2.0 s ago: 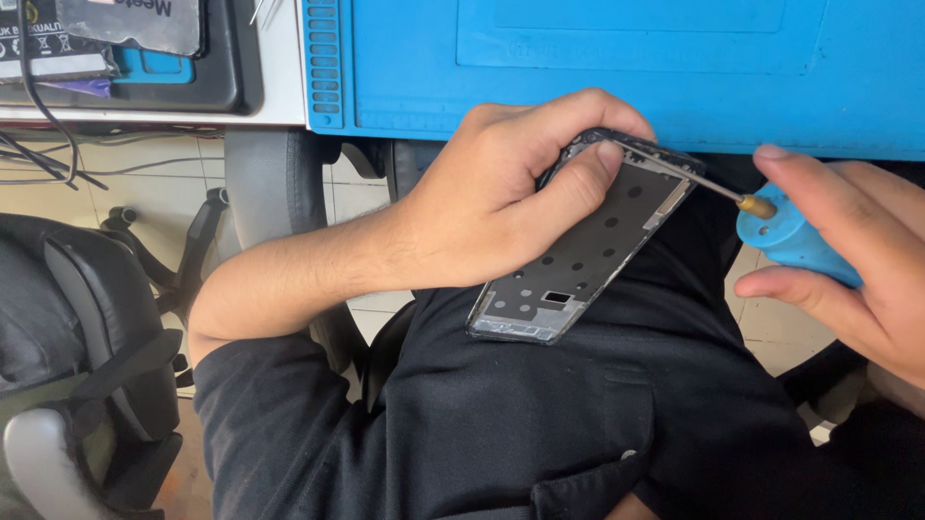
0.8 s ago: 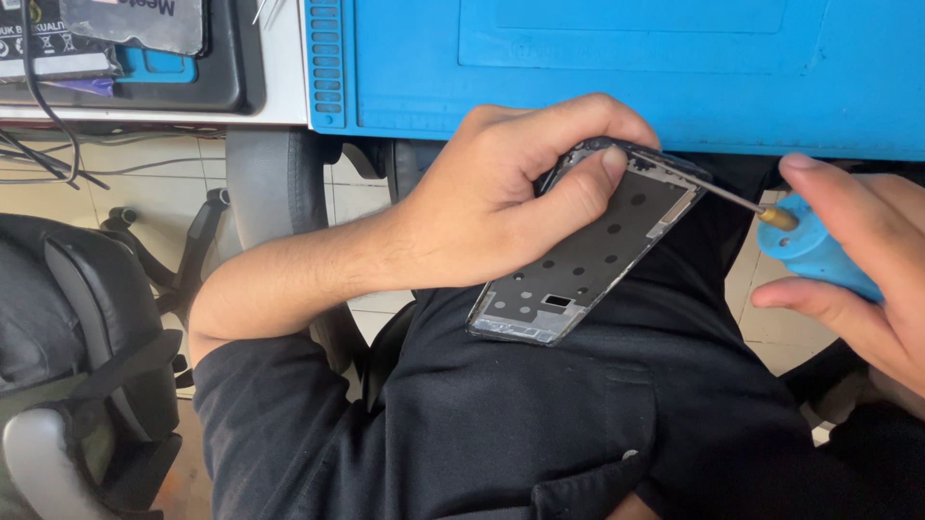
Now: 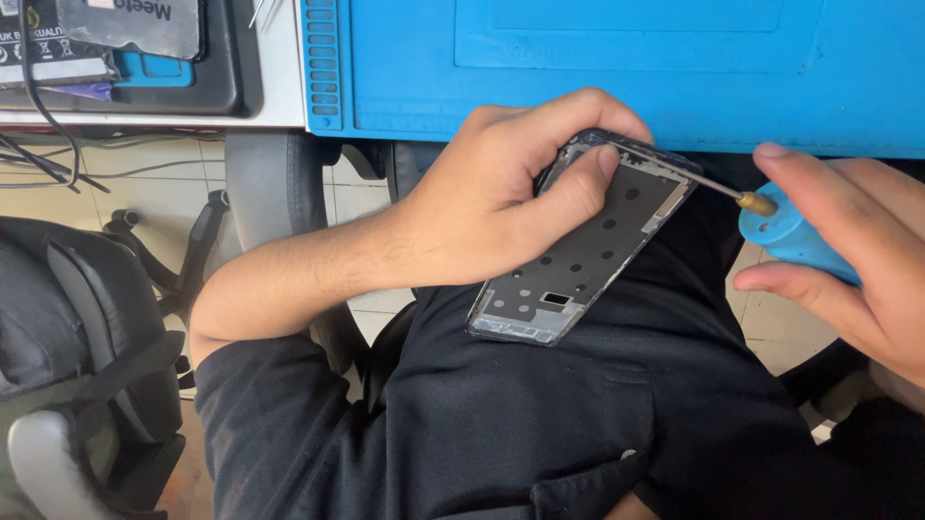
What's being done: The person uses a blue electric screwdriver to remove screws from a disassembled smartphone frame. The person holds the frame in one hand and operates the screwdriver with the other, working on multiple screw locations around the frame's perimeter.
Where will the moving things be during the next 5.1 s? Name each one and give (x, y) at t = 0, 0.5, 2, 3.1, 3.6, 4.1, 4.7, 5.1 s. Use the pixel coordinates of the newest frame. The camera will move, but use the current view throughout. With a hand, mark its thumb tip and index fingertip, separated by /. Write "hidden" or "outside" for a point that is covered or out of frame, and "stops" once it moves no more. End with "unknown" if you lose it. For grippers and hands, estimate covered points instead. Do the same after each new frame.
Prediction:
blue electric screwdriver: (804, 237) (793, 235) (796, 240) (827, 250) (815, 246) (824, 261) (899, 268) (910, 202)
left hand: (607, 162)/(639, 151) (606, 170)/(641, 154) (608, 167)/(647, 148) (608, 165)/(644, 134) (637, 212)/(641, 169) (625, 205)/(629, 190) (603, 197)/(596, 191) (604, 182)/(600, 193)
right hand: (739, 281)/(763, 152) (731, 280)/(756, 154) (735, 283)/(756, 158) (757, 301)/(780, 160) (759, 301)/(767, 164) (776, 326)/(760, 182) (823, 325)/(808, 187) (820, 277)/(856, 107)

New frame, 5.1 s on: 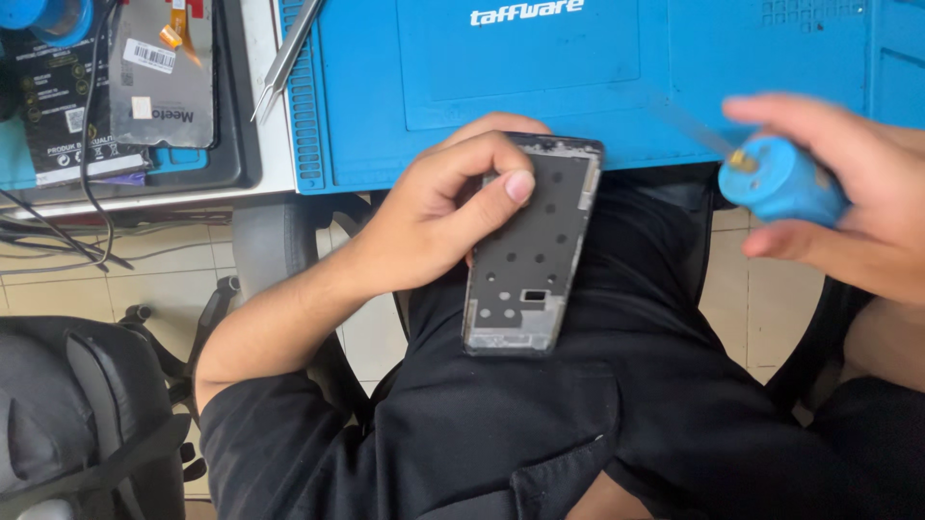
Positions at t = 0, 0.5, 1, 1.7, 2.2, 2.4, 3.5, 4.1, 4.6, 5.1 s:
disassembled smartphone frame: (533, 244) (559, 256) (560, 248) (461, 250) (460, 246) (465, 244) (473, 238) (459, 243) (440, 254) (438, 257)
blue electric screwdriver: (781, 181) (667, 193) (668, 186) (655, 271) (646, 289) (642, 287) (627, 287) (626, 287) (620, 291) (616, 291)
left hand: (528, 189)/(532, 201) (500, 82)/(487, 95) (448, 49)/(443, 50) (479, 182)/(506, 165) (476, 182)/(501, 167) (475, 181)/(499, 168) (479, 174)/(494, 161) (472, 178)/(492, 167) (462, 188)/(486, 180) (465, 195)/(487, 183)
right hand: (733, 252)/(723, 115) (627, 206)/(626, 125) (629, 197)/(634, 116) (660, 284)/(604, 223) (644, 296)/(591, 240) (639, 295)/(587, 238) (623, 293)/(581, 236) (621, 296)/(581, 236) (615, 301)/(574, 243) (612, 300)/(573, 242)

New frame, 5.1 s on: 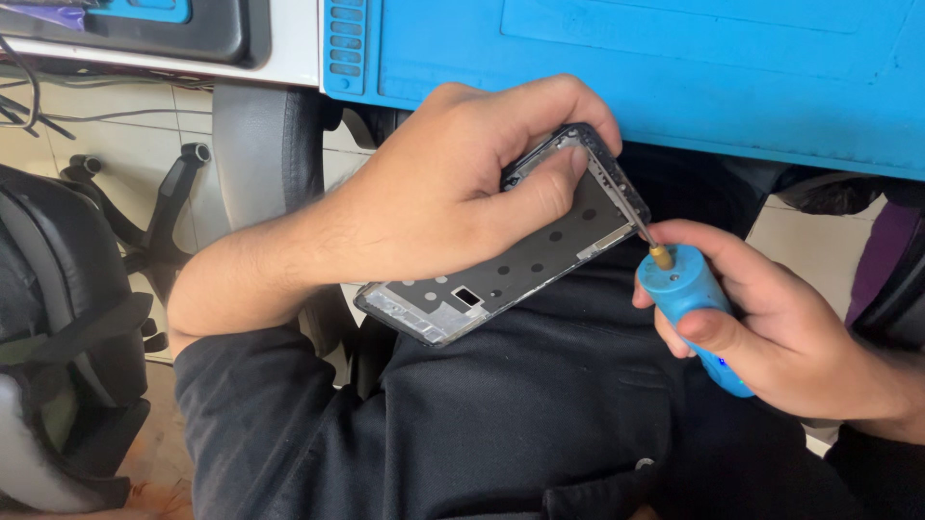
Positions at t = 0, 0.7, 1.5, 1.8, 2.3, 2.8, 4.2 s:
disassembled smartphone frame: (507, 240) (507, 238) (460, 239) (475, 231) (512, 232) (502, 239) (590, 216)
blue electric screwdriver: (692, 311) (694, 310) (705, 309) (703, 309) (703, 305) (721, 291) (748, 261)
left hand: (572, 162)/(604, 152) (580, 159)/(609, 148) (541, 169)/(569, 156) (553, 162)/(579, 138) (576, 160)/(608, 136) (574, 178)/(602, 154) (612, 146)/(645, 93)
right hand: (688, 323)/(646, 235) (693, 322)/(651, 234) (693, 337)/(659, 242) (691, 336)/(655, 241) (692, 331)/(655, 234) (697, 326)/(681, 219) (713, 306)/(717, 188)

